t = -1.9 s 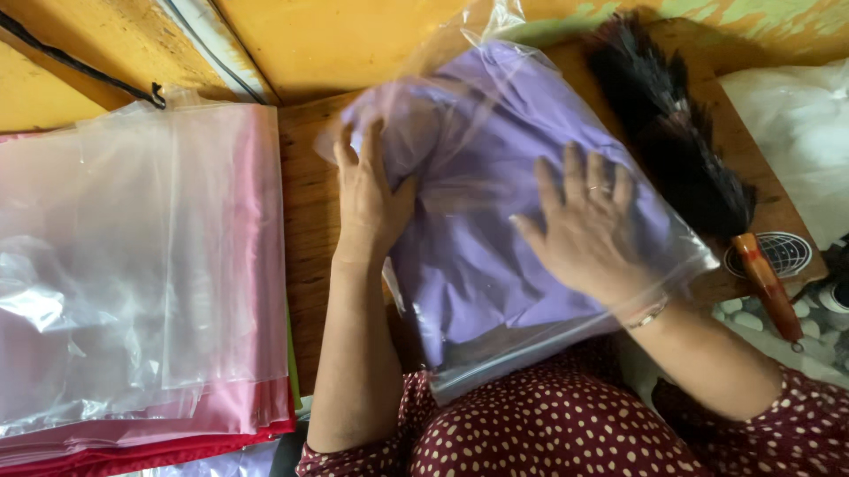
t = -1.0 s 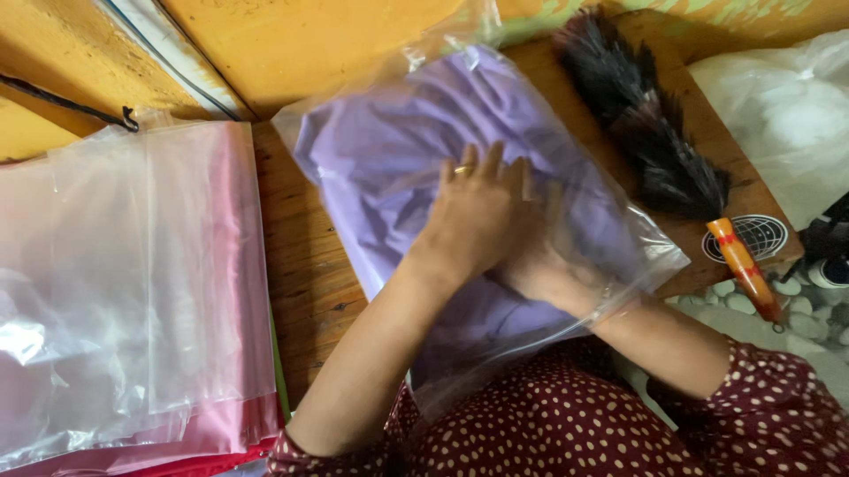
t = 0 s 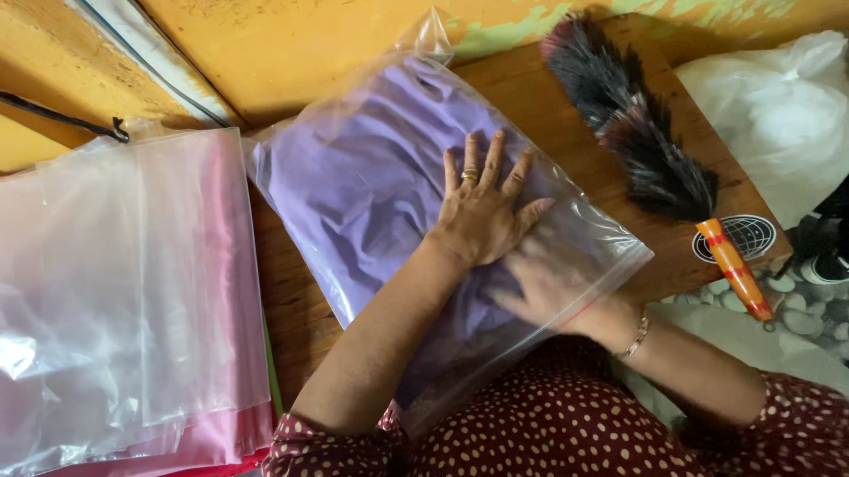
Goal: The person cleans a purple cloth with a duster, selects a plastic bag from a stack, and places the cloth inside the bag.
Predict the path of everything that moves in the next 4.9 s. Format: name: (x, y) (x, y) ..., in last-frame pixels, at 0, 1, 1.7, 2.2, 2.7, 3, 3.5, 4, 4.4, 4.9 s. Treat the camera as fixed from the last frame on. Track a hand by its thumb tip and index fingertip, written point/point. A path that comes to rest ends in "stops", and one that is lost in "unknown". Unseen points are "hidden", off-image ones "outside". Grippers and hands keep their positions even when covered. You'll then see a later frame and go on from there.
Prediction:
folded purple cloth: (427, 223) (423, 221) (432, 220) (442, 210) (435, 218) (436, 215) (441, 210) (444, 223) (448, 233) (445, 224)
left hand: (553, 204)/(528, 153) (497, 221)/(475, 168) (444, 235)/(410, 171) (420, 208)/(382, 162) (420, 196)/(376, 153) (426, 198)/(387, 158) (402, 194)/(349, 154) (382, 200)/(368, 166) (388, 214)/(339, 174) (396, 194)/(350, 142)
right hand: (484, 289)/(489, 245) (594, 304)/(574, 293) (522, 221)/(554, 219) (520, 148)/(535, 131) (450, 238)/(455, 175) (452, 250)/(462, 185) (452, 158)/(452, 117) (416, 209)/(405, 164) (435, 197)/(439, 152) (455, 150)/(444, 91)

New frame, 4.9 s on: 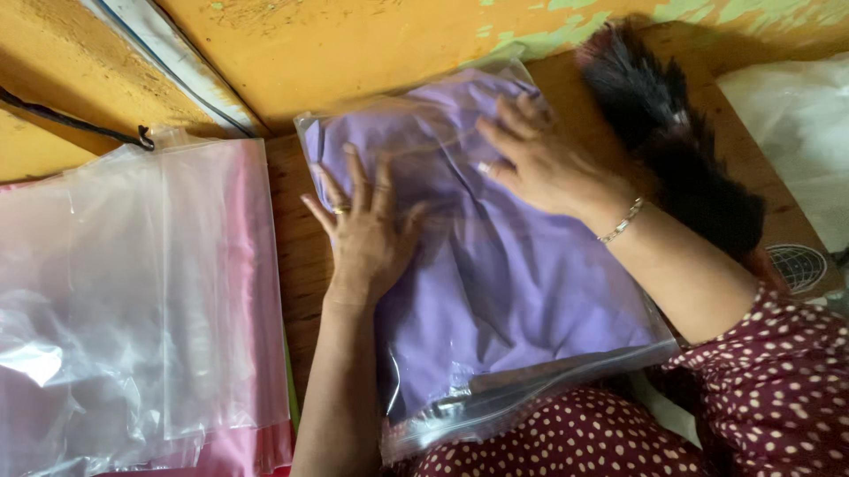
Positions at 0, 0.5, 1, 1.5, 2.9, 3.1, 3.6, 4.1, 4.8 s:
clear plastic zip bag: (475, 254) (477, 255) (479, 259) (475, 260) (490, 247) (492, 202) (491, 227) (498, 224) (498, 224)
folded purple cloth: (472, 241) (473, 241) (475, 246) (474, 247) (487, 234) (489, 186) (488, 214) stops
left hand: (423, 209)/(378, 155) (443, 231)/(409, 184) (437, 219)/(414, 181) (440, 219)/(417, 182) (391, 204)/(345, 196) (361, 185)/(321, 160) (399, 216)/(342, 184) (461, 295)/(433, 235) (450, 298)/(451, 275)
right hand: (485, 164)/(476, 103) (479, 188)/(470, 144) (479, 191)/(481, 145) (493, 170)/(508, 121) (541, 146)/(568, 142) (565, 98)/(580, 90) (514, 360)/(488, 302) (488, 293)/(487, 273) (500, 327)/(480, 290)

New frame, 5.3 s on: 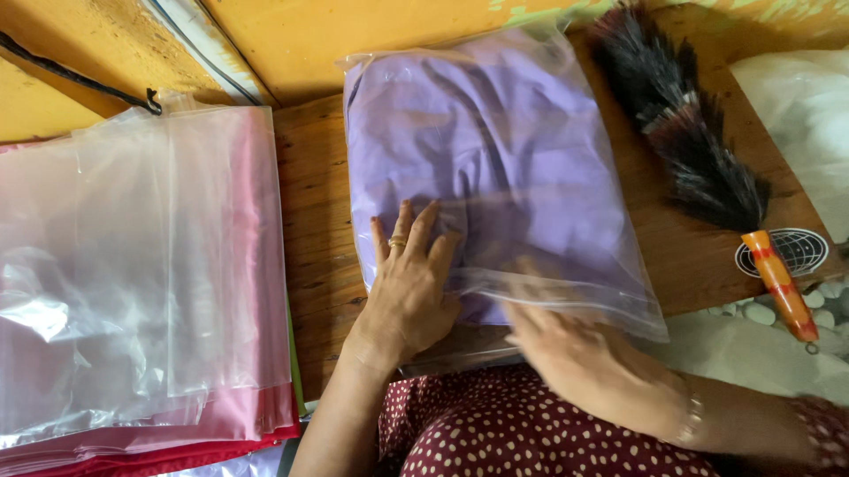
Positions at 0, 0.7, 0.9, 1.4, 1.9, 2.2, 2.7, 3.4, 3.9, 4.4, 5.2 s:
clear plastic zip bag: (491, 196) (492, 204) (498, 199) (488, 215) (488, 232) (486, 228) (482, 219) (493, 218) (487, 221) (482, 232) (476, 230)
folded purple cloth: (487, 183) (486, 187) (492, 183) (476, 196) (480, 218) (477, 216) (473, 207) (480, 207) (478, 207) (477, 221) (474, 219)
left hand: (451, 300)/(456, 235) (443, 315)/(449, 237) (477, 312)/(481, 265) (493, 336)/(490, 326) (541, 152)/(531, 125) (548, 152)/(548, 116) (572, 133)/(578, 124) (536, 122)/(512, 92) (487, 164)/(443, 111) (469, 149)/(447, 106) (475, 154)/(451, 106)
right hand: (519, 342)/(501, 294) (614, 310)/(586, 281) (599, 288)/(588, 237) (594, 250)/(552, 202) (530, 279)/(547, 211) (526, 281)/(524, 233) (528, 261)/(529, 223) (637, 390)/(597, 340) (495, 151)/(477, 110) (495, 178)/(500, 125) (493, 103)/(502, 74)

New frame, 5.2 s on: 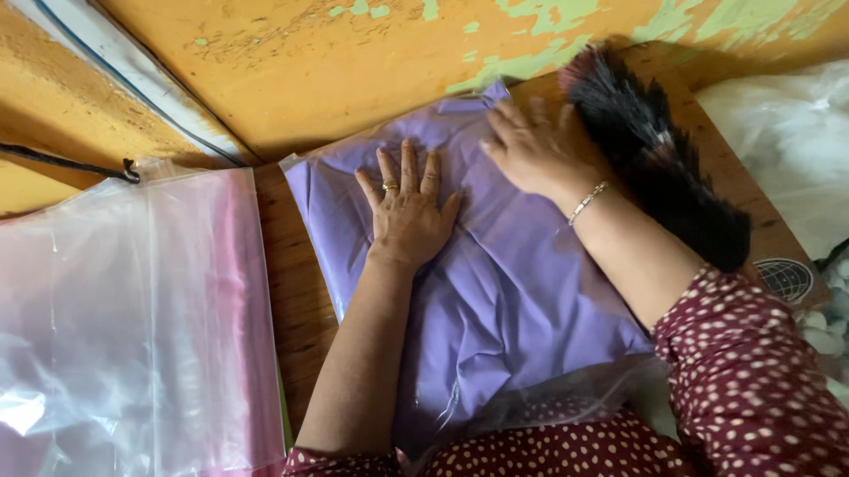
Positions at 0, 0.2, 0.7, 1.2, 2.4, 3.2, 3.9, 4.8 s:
left hand: (460, 198)/(433, 151) (462, 194)/(435, 151) (434, 181)/(386, 149) (413, 187)/(366, 151) (478, 307)/(450, 246) (520, 432)/(487, 366) (449, 321)/(454, 312) (461, 418)/(454, 397)
right hand: (474, 146)/(480, 117) (468, 153)/(466, 107) (474, 159)/(471, 107) (468, 183)/(466, 131) (512, 335)/(504, 270) (555, 363)/(555, 359) (539, 385)/(525, 356) (529, 408)/(535, 360)

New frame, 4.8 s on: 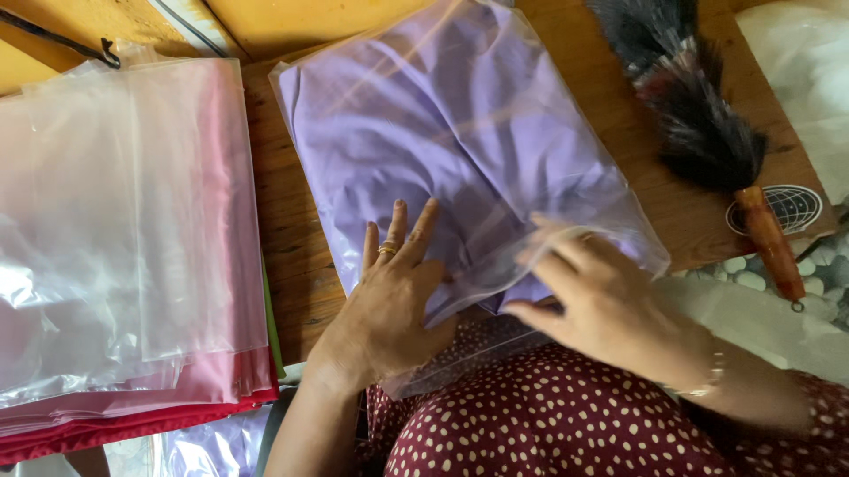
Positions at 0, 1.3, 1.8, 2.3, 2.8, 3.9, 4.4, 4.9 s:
clear plastic zip bag: (458, 188) (454, 190) (456, 197) (476, 188) stops
folded purple cloth: (454, 170) (450, 180) (450, 183) (474, 174) (468, 175) (465, 183) (467, 177) (469, 176)
left hand: (443, 323)/(437, 303) (513, 330)/(505, 248) (452, 260)/(407, 175) (439, 178)/(407, 115) (449, 170)/(422, 118) (449, 94)/(426, 57) (402, 67)/(349, 42) (434, 106)/(399, 64)
right hand: (511, 318)/(521, 272) (596, 335)/(575, 295) (558, 196)/(578, 121) (530, 169)/(537, 86) (480, 170)/(489, 108) (466, 98)/(474, 49) (488, 77)/(512, 18) (510, 81)/(538, 32)

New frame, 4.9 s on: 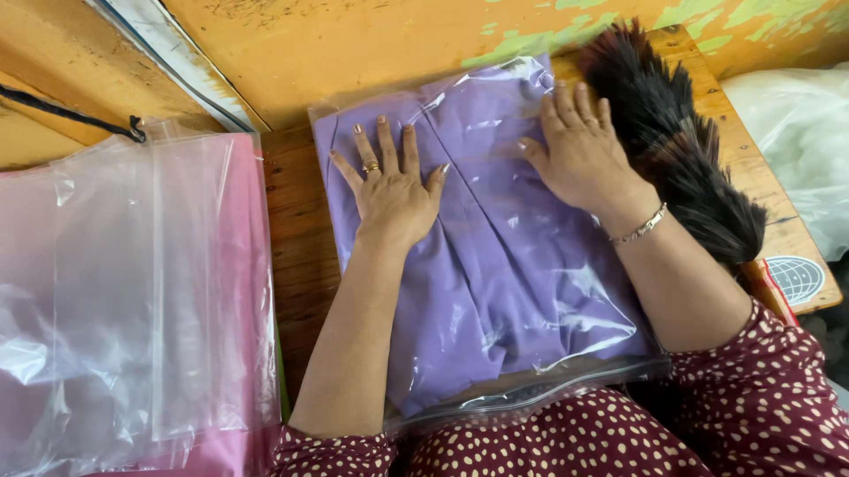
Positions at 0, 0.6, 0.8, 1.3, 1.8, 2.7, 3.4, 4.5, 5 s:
clear plastic zip bag: (480, 248) (478, 248) (474, 246) (476, 253) (476, 250) (471, 250) (474, 263) (474, 259) (478, 267)
folded purple cloth: (478, 235) (475, 234) (472, 233) (474, 237) (474, 233) (468, 242) (472, 257) (471, 255) (476, 262)
left hand: (445, 170)/(410, 129) (428, 188)/(395, 141) (486, 244)/(476, 190) (445, 228)/(417, 181) (432, 162)/(397, 122) (466, 103)/(439, 52) (481, 129)/(475, 124) (476, 118)/(469, 81) (511, 176)/(479, 145)
right hand: (517, 147)/(542, 100) (530, 222)/(568, 159) (495, 307)/(497, 232) (504, 247)/(516, 178) (482, 156)/(495, 101) (502, 128)/(501, 106) (511, 137)/(519, 129) (507, 150)/(541, 170) (525, 152)/(545, 159)

